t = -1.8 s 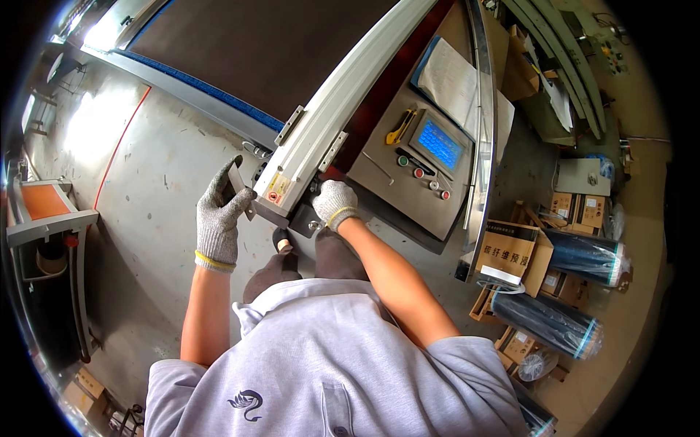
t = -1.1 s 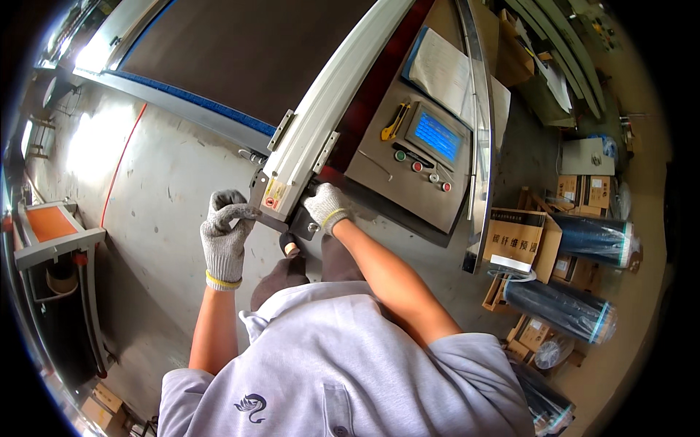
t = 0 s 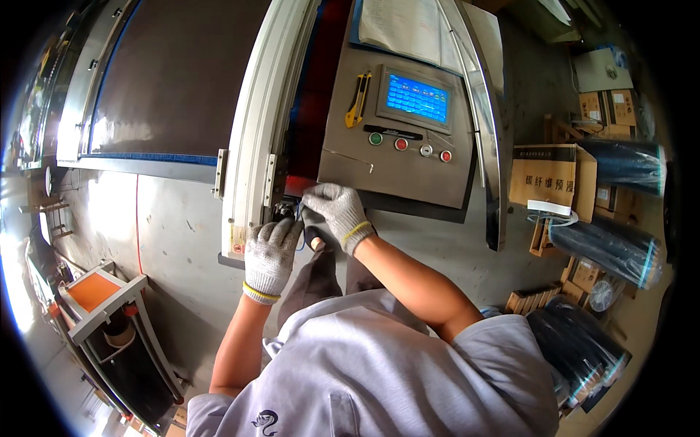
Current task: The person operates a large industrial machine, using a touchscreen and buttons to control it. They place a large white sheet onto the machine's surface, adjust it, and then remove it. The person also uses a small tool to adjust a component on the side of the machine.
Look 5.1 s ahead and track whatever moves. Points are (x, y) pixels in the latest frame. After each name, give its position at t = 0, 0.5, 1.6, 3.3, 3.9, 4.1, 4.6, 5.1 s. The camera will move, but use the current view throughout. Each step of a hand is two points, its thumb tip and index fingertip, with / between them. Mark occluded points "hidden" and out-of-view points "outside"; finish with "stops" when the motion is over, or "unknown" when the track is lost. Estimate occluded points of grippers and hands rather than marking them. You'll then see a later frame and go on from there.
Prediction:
left hand: (292, 242)/(299, 221) (281, 239)/(282, 220) (291, 246)/(276, 222) (288, 239)/(276, 218) (288, 238)/(276, 218) (287, 236)/(273, 218) (289, 231)/(274, 221) (288, 229)/(276, 219)
right hand: (308, 193)/(308, 191) (295, 125)/(301, 123) (286, 176)/(279, 183) (279, 177)/(271, 179) (280, 175)/(271, 178) (295, 179)/(292, 177) (354, 159)/(356, 154) (296, 167)/(291, 144)

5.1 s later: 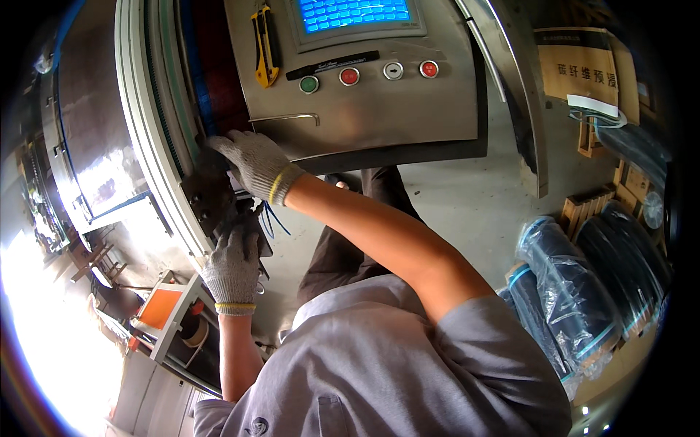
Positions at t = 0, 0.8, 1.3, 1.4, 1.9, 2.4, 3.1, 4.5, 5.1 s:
left hand: (251, 236)/(239, 226) (251, 236)/(238, 226) (245, 240)/(232, 227) (249, 241)/(236, 226) (246, 241)/(234, 228) (202, 181)/(200, 150) (246, 244)/(235, 225) (209, 183)/(202, 156) (239, 241)/(232, 226)
right hand: (233, 163)/(214, 142) (233, 178)/(225, 170) (232, 189)/(220, 184) (232, 188)/(221, 182) (238, 186)/(223, 179) (237, 187)/(221, 180) (233, 188)/(223, 179) stops

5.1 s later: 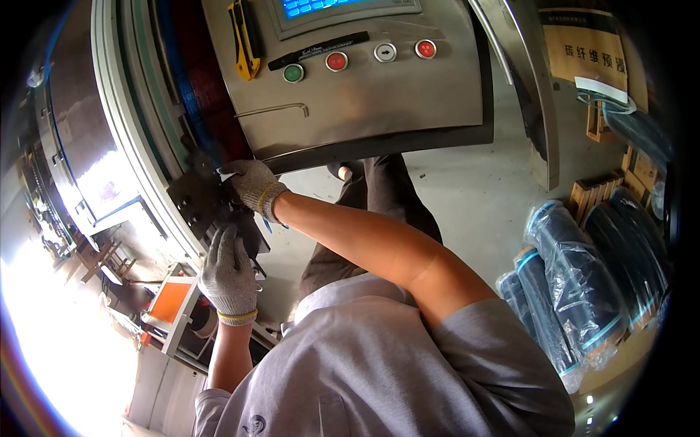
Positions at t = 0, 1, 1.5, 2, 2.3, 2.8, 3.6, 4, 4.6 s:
left hand: (234, 241)/(226, 226) (243, 242)/(233, 228) (213, 222)/(206, 207) (194, 188)/(186, 163) (235, 243)/(227, 228) (240, 245)/(233, 229) (245, 242)/(237, 232) stops

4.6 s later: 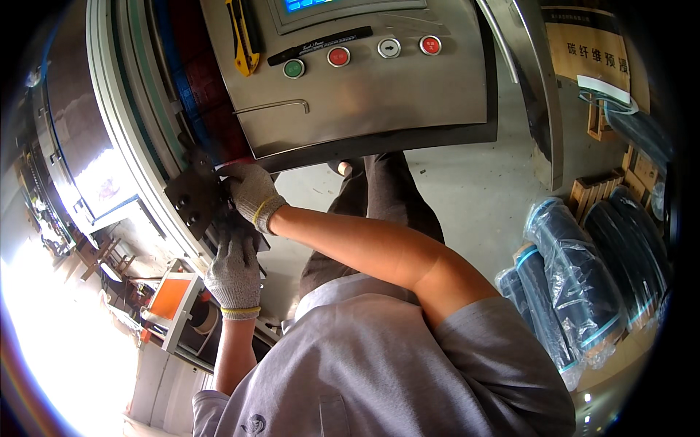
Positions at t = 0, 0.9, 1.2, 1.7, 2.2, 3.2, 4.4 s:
L-shaped metal hex key: (273, 104) (273, 104) (275, 102) (255, 146) (258, 150) (255, 148) (261, 167)
left hand: (245, 239)/(238, 230) (247, 237)/(240, 231) (252, 233)/(247, 230) (257, 224)/(251, 233) stops
right hand: (232, 180)/(220, 172) (233, 174)/(226, 167) (289, 109)/(285, 98) (277, 145)/(282, 138) (276, 153)/(273, 147) (277, 145)/(277, 145) (284, 171)/(281, 165)

